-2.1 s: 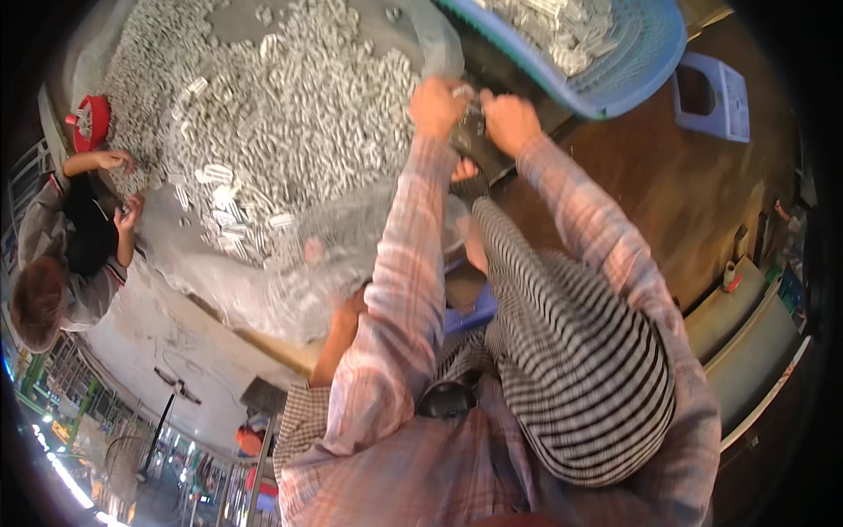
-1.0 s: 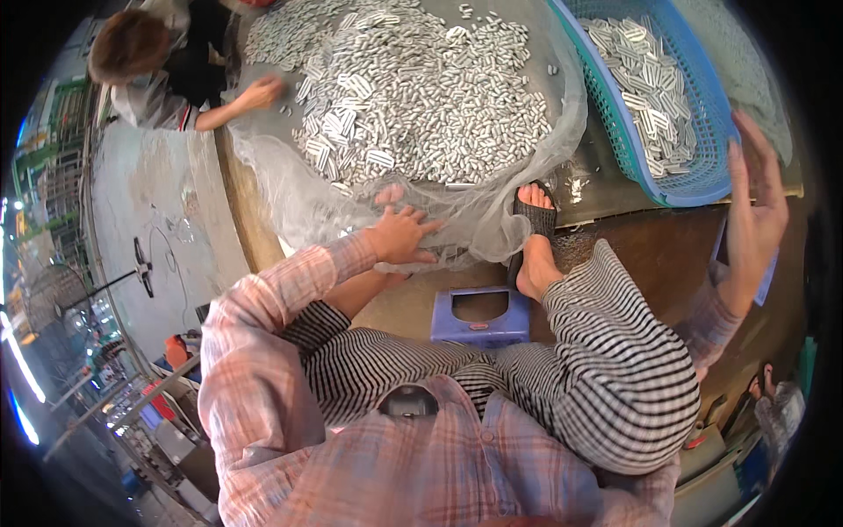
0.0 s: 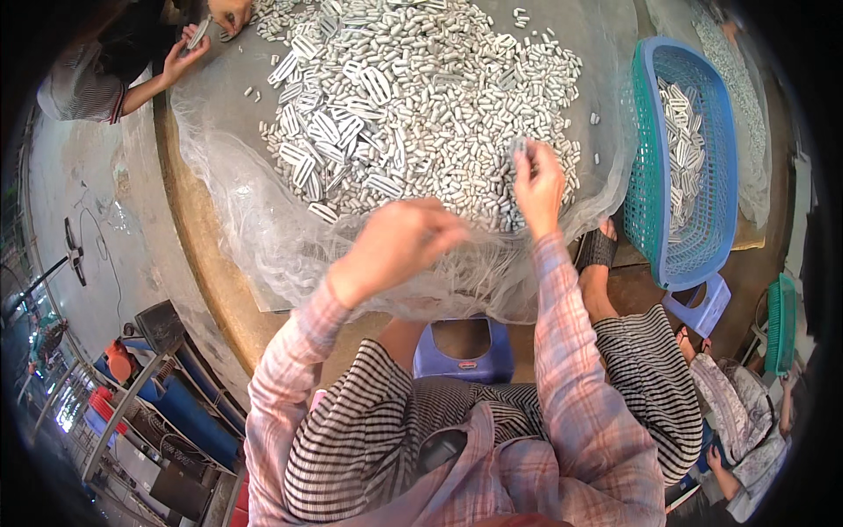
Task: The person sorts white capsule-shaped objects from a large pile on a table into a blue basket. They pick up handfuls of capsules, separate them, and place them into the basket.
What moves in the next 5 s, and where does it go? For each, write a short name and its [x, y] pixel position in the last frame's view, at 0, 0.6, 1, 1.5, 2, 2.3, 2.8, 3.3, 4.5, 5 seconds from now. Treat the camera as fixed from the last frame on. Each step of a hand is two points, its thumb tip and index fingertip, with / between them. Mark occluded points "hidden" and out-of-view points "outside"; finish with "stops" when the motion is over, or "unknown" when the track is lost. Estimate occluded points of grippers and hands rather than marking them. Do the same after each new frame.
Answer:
gray slotted metal piece: [522, 148] hidden hidden hidden hidden [513, 135] [530, 142] [511, 153] [529, 156] [607, 165]
handful of white capsules: hidden hidden [486, 174] [472, 126] hidden hidden hidden hidden hidden hidden
bunch of slotted metal buckles: hidden hidden hidden hidden hidden [457, 132] [478, 150] [433, 124] [408, 108] [502, 130]
slotted metal buckle: hidden hidden hidden hidden hidden hidden hidden [481, 151] [484, 161] [576, 189]
left hand: [461, 241]/[465, 223] [431, 196]/[441, 194] [473, 208]/[459, 196] [452, 160]/[459, 114] [475, 151]/[481, 139] [452, 121]/[452, 120] [481, 163]/[474, 148] [435, 115]/[441, 119] [409, 118]/[419, 109] [516, 152]/[514, 136]
right hand: [521, 152]/[523, 144] [479, 60]/[489, 61] [480, 107]/[493, 111] [525, 120]/[503, 103] [530, 139]/[528, 131] [517, 141]/[517, 127] [546, 128]/[531, 132] [502, 153]/[507, 146] [498, 155]/[502, 157] [591, 175]/[588, 172]

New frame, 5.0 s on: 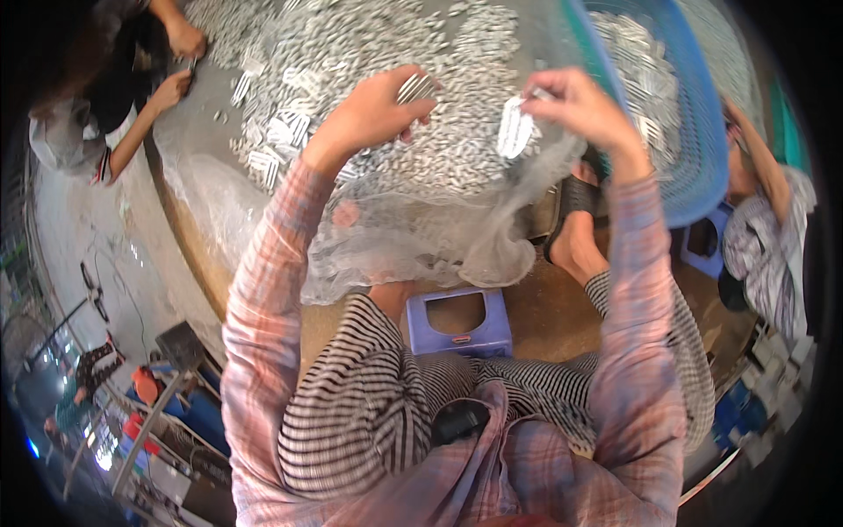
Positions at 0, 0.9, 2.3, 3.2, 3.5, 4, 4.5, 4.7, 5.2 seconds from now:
gray slotted metal piece: [540, 95] [651, 195] [574, 218] [559, 204] [558, 200] [596, 216] [559, 188] [541, 176] [487, 144]
slotted metal buckle: [514, 128] [623, 206] [552, 196] [546, 190] [545, 190] [546, 192] hidden hidden hidden
left hand: [433, 104]/[433, 92] [612, 231]/[616, 194] [542, 198]/[552, 190] [545, 186]/[545, 178] [543, 187]/[544, 176] [543, 190]/[543, 179] [563, 93]/[563, 48] [322, 153]/[278, 136] [355, 187]/[282, 176]
right hand: [523, 109]/[524, 108] [640, 197]/[637, 194] [572, 215]/[566, 212] [560, 212]/[566, 213] [560, 206]/[563, 202] [591, 220]/[595, 216] [686, 161]/[699, 146] [584, 162]/[584, 146] [490, 148]/[484, 134]

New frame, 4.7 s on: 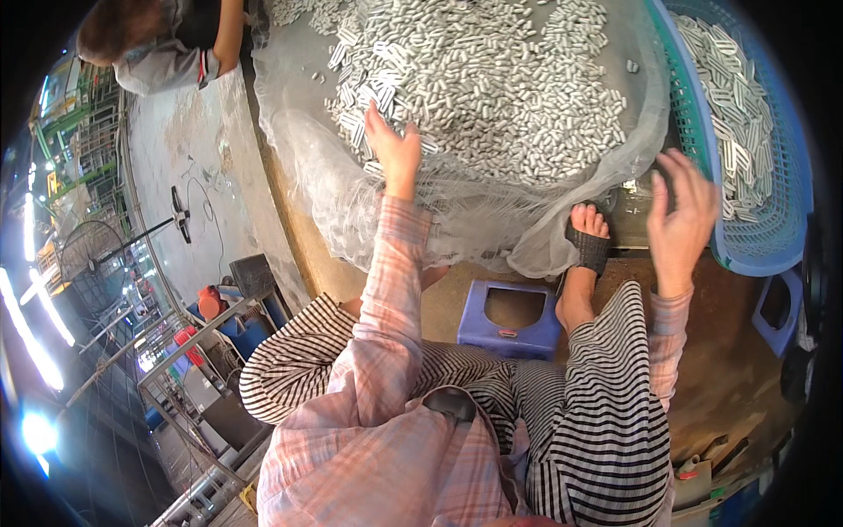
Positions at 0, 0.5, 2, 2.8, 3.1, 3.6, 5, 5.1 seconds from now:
gray slotted metal piece: [622, 185] [569, 139] hidden hidden hidden [585, 220] [647, 168] [643, 160]
left hand: [412, 123]/[371, 102] [441, 160]/[374, 139] [497, 141]/[473, 112] [533, 111]/[531, 96] [566, 70]/[560, 55] [588, 112]/[601, 98] [527, 82]/[529, 71] [523, 85]/[525, 74]
right hand: [663, 176]/[666, 159] [571, 144]/[567, 129] [470, 81]/[467, 76] [620, 140]/[617, 134] [566, 151]/[565, 127] [595, 235]/[590, 219] [623, 153]/[623, 157] [621, 146]/[622, 146]

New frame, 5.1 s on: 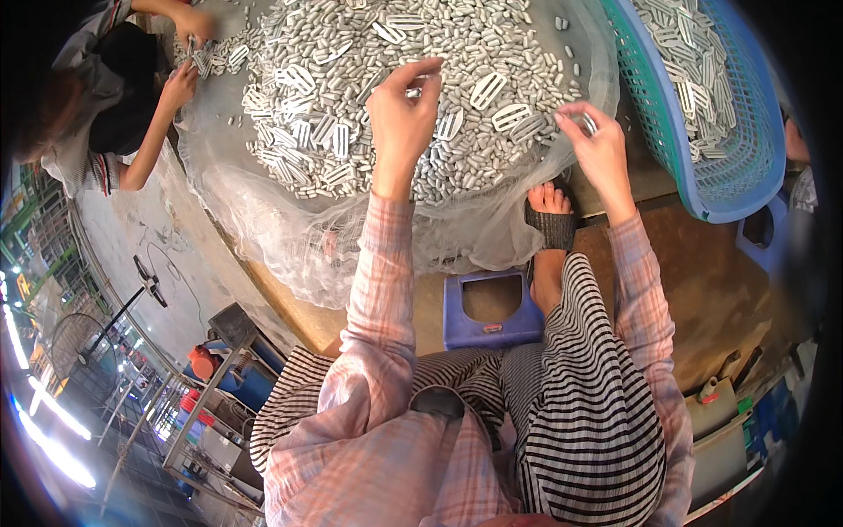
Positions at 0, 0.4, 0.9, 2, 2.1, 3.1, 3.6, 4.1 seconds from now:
gray slotted metal piece: [587, 125] [540, 118] [638, 131] [633, 183] [634, 190] [593, 176] [618, 197] [611, 190]
slotted metal buckle: [448, 125] [429, 104] [451, 82] [598, 181] [596, 182] [579, 163] [580, 182] [594, 175]
left hand: [438, 80]/[437, 66] [421, 109]/[422, 91] [452, 80]/[456, 78] [585, 183]/[588, 171] [585, 181]/[587, 170] [576, 160]/[575, 154] [572, 175]/[587, 161] [590, 165]/[584, 161]
right hand: [560, 116]/[561, 115] [527, 132]/[530, 103] [605, 104]/[612, 96] [626, 185]/[627, 178] [627, 190]/[628, 183] [593, 188]/[597, 178] [617, 199]/[619, 200] [611, 193]/[615, 193]

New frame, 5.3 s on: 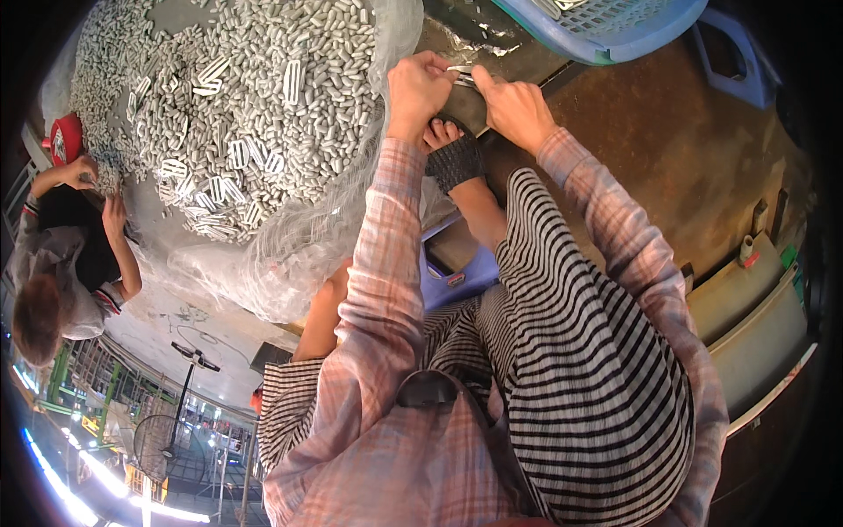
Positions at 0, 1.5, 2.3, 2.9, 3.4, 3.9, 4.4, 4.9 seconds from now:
gray slotted metal piece: [474, 79] [468, 77] [461, 76] hidden hidden [542, 87] [425, 64] [378, 52]
slotted metal buckle: [460, 74] [456, 77] [451, 73] [451, 64] [450, 65] [439, 51] hidden hidden
left hand: [452, 73]/[445, 68] [451, 64]/[442, 60] [447, 61]/[436, 59] [450, 60]/[442, 58] [451, 57]/[447, 55] [409, 32]/[416, 28] [347, 91]/[340, 69] [298, 142]/[297, 132]
right hand: [493, 96]/[486, 78] [472, 89]/[484, 85] [472, 96]/[477, 84] [465, 95]/[471, 80] [470, 94]/[474, 83] [531, 87]/[535, 89] [427, 67]/[408, 51] [303, 73]/[286, 67]

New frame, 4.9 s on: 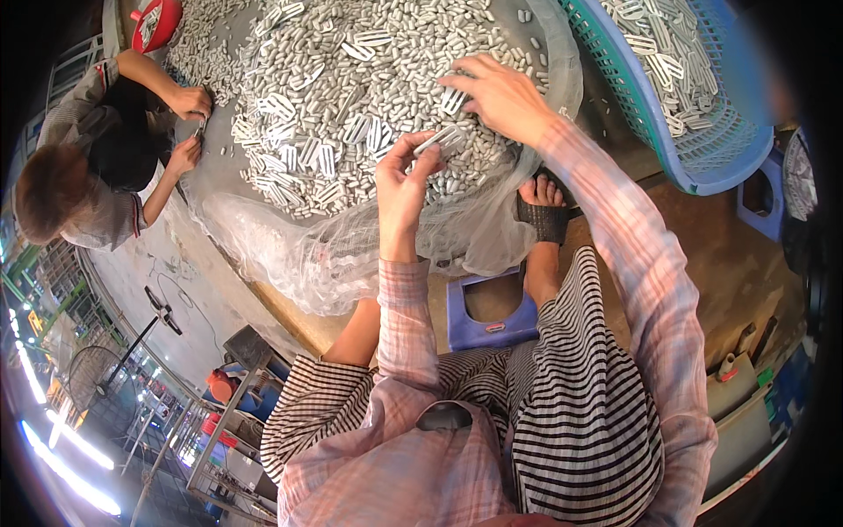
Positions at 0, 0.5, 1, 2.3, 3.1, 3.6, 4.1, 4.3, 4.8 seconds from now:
gray slotted metal piece: [536, 111] [503, 87] [619, 152] [578, 171] [584, 182] [603, 194] [605, 206] [599, 229] [652, 232]
slotted metal buckle: [437, 140] [484, 161] [591, 167] [569, 157] [576, 167] [611, 165] [602, 188] [599, 197] [655, 203]
left hand: [436, 150]/[435, 140] [498, 171]/[495, 144] [571, 162]/[588, 156] [570, 154]/[561, 143] [579, 164]/[571, 153] [614, 162]/[620, 156] [609, 167]/[619, 164] [598, 191]/[612, 177] [629, 246]/[668, 195]
right hand: [464, 93]/[451, 79] [509, 83]/[499, 89] [607, 151]/[600, 150] [578, 188]/[585, 187] [587, 189]/[594, 193] [600, 204]/[601, 193] [602, 216]/[601, 205] [596, 237]/[590, 213] [652, 239]/[626, 235]

